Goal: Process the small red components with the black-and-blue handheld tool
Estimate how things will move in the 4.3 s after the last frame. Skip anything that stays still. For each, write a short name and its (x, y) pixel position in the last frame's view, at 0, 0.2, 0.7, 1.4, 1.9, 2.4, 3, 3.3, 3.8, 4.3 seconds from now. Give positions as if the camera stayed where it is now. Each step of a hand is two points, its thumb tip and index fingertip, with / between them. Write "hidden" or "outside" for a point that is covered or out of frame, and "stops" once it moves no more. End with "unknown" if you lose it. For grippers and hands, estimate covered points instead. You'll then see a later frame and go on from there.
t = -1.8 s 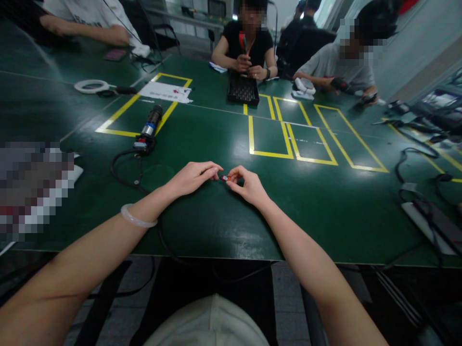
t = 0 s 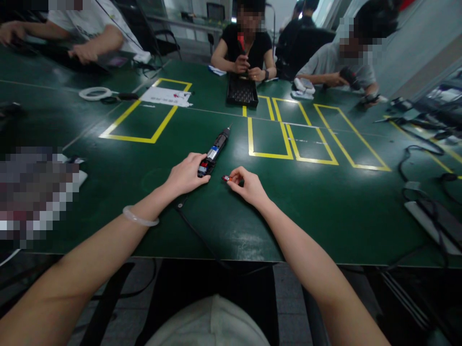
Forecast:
black-and-blue electric screwdriver: (213, 154) (223, 158) (230, 163) (230, 160) (189, 141) (151, 129) (149, 130) (149, 130) (147, 133) (147, 133)
left hand: (209, 177)/(208, 157) (216, 183)/(217, 162) (220, 188)/(224, 167) (223, 182)/(222, 164) (190, 158)/(182, 144) (157, 147)/(143, 136) (156, 148)/(147, 143) (154, 142)/(147, 139) (222, 183)/(228, 172) (223, 187)/(229, 172)

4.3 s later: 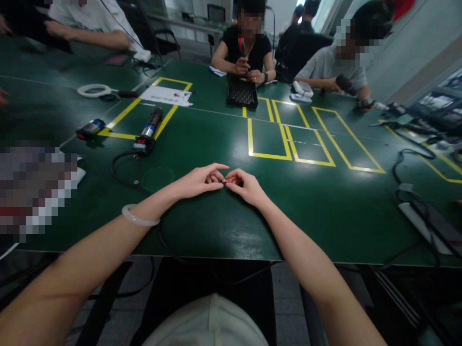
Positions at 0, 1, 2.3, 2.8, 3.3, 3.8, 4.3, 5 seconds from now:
black-and-blue electric screwdriver: (149, 131) (149, 131) (150, 128) (153, 131) (200, 145) (225, 161) (227, 160) (227, 157)
left hand: (223, 186)/(229, 171) (225, 181)/(222, 183) (157, 147)/(139, 144) (161, 149)/(145, 144) (198, 167)/(191, 153) (222, 184)/(219, 168) (223, 185)/(224, 166) (224, 180)/(222, 161)

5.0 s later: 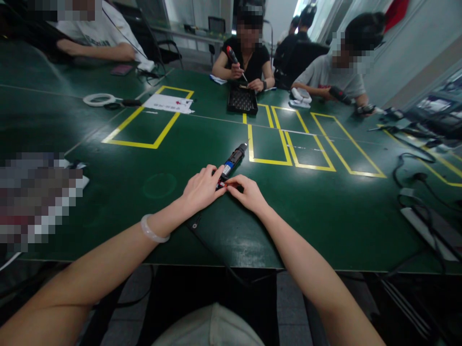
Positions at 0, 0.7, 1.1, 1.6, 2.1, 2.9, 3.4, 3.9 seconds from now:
black-and-blue electric screwdriver: (229, 166) (166, 137) (153, 134) stops
small red component: (222, 185) (175, 161) (152, 150) (170, 146) (224, 189) (226, 181) stops
left hand: (225, 186)/(224, 168) (168, 155)/(158, 142) (156, 154)/(145, 144) (169, 144)/(170, 141) (227, 187)/(234, 178) (227, 183)/(224, 182) (224, 181)/(220, 184) (157, 157)/(144, 146)

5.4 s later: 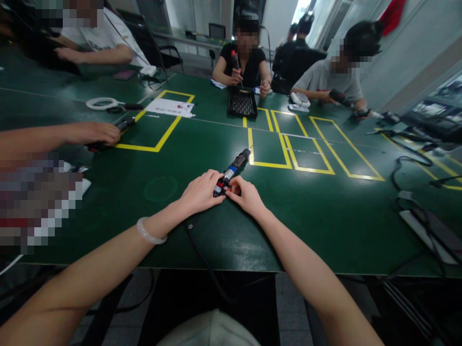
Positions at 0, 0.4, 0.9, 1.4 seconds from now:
black-and-blue electric screwdriver: (231, 173) (231, 173) (209, 157) (149, 140)
left hand: (223, 195)/(223, 178) (226, 192)/(225, 175) (203, 176)/(201, 159) (148, 155)/(139, 144)

